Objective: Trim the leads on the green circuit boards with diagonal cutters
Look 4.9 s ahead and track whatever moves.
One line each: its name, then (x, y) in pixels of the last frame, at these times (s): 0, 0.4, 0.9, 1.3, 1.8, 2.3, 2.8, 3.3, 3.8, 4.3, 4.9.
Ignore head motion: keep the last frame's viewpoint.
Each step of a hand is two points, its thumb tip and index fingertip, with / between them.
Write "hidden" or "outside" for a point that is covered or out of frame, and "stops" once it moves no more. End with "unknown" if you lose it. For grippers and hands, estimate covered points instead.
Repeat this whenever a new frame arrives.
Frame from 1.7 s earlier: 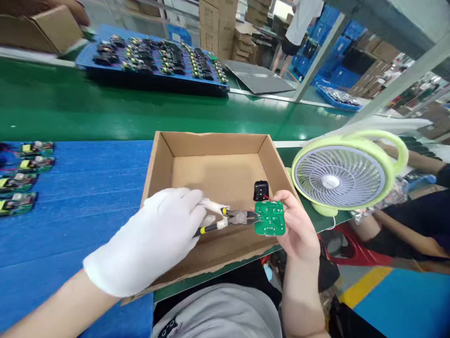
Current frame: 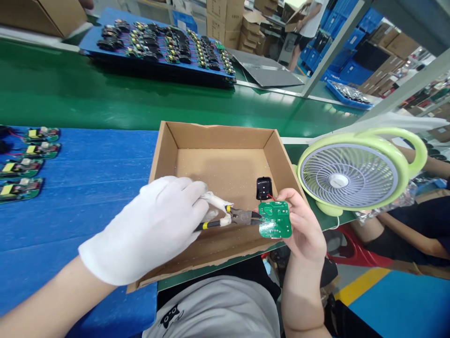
left hand: (188, 204)/(194, 216) (189, 206)/(193, 221) (194, 202)/(191, 227) (200, 204)/(187, 229) (194, 204)/(185, 225) (195, 203)/(193, 222) (192, 207)/(189, 225) (195, 216)/(189, 231) (187, 211)/(189, 227) (189, 213)/(200, 212) (197, 207)/(197, 217)

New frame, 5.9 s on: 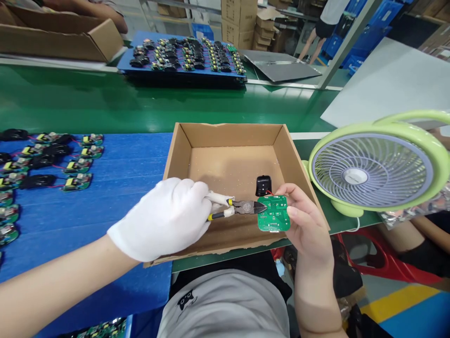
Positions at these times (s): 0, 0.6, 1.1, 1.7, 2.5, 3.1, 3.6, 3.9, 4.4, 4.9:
diagonal cutters with black and yellow handles: (230, 207) (223, 200) (226, 208) (226, 213) (232, 212) (233, 210) stops
left hand: (202, 201)/(197, 215) (193, 201)/(202, 203) (196, 209)/(205, 212) (198, 207)/(199, 215) (202, 205)/(203, 217) (205, 201)/(203, 216) (207, 199)/(203, 214) (212, 195)/(206, 208) (206, 195)/(202, 209) (208, 193)/(200, 210)

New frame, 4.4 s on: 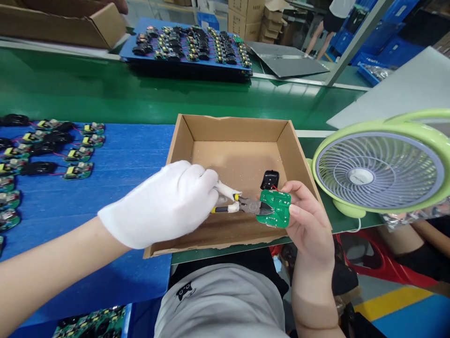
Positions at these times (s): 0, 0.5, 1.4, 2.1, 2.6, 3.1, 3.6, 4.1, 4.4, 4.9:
diagonal cutters with black and yellow handles: (235, 203) (235, 204) (223, 184) (207, 184) (216, 197) (217, 194) (223, 202) (223, 206) stops
green circuit board with wired black plug cover: (274, 208) (275, 210) (261, 187) (265, 191) (266, 199) (269, 201) (268, 201) (266, 209) stops
left hand: (208, 189)/(204, 203) (210, 186)/(202, 203) (199, 183)/(191, 189) (206, 193)/(171, 216) (201, 202)/(198, 219) (181, 200)/(206, 198) (186, 205)/(209, 202) (186, 197)/(200, 202) (188, 198)/(194, 206) (187, 197)/(188, 211)
right hand: (285, 203)/(283, 194) (286, 203)/(284, 193) (266, 184)/(266, 176) (274, 185)/(267, 180) (275, 189)/(271, 185) (275, 192)/(273, 186) (275, 194)/(272, 187) (274, 200)/(269, 195) stops

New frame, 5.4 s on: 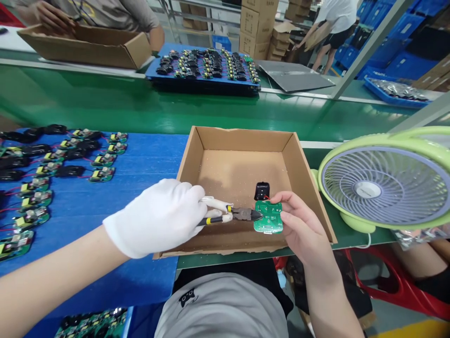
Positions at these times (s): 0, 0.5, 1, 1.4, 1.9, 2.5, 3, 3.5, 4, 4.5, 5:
diagonal cutters with black and yellow handles: (229, 213) (222, 204) (229, 214) (226, 206) (234, 209) (234, 212) (231, 215) (233, 215) (233, 213) (234, 213) (238, 212)
left hand: (198, 204)/(196, 213) (189, 203)/(205, 206) (201, 212)/(208, 212) (198, 208)/(212, 204) (205, 210)/(210, 207) (202, 210)/(208, 211) (192, 218)/(205, 216) (198, 216)/(208, 218) (209, 210)/(211, 213) (199, 216)/(201, 219) (207, 211)/(198, 222)

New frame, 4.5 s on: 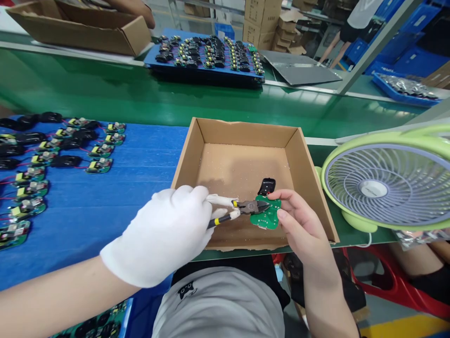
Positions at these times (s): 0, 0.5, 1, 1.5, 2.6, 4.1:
left hand: (199, 211)/(201, 214) (207, 207)/(198, 217) (201, 212)/(199, 221) (202, 213)/(203, 218) (205, 215)/(205, 218) (208, 212)/(205, 217)

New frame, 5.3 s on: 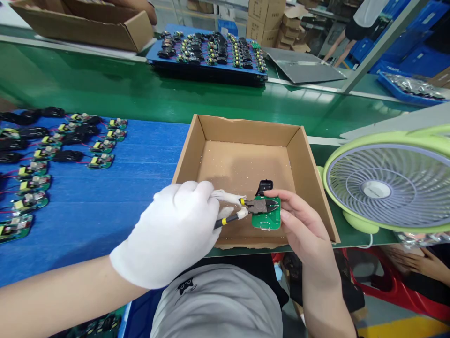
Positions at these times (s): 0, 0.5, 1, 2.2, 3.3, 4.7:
diagonal cutters with black and yellow handles: (243, 207) (244, 208) (241, 206) (242, 206) (236, 212) (235, 213)
green circuit board with wired black plug cover: (266, 213) (267, 215) (263, 212) (274, 202) (273, 195) (274, 196)
left hand: (209, 207)/(210, 206) (214, 202)/(206, 212) (209, 206)/(206, 211) (209, 211)/(213, 208) (199, 214)/(205, 214) (204, 221)/(216, 218)
right hand: (276, 206)/(263, 195) (275, 207)/(261, 195) (274, 204)/(264, 194) (274, 204)/(279, 195) (275, 205)/(283, 195) (276, 206)/(283, 197)

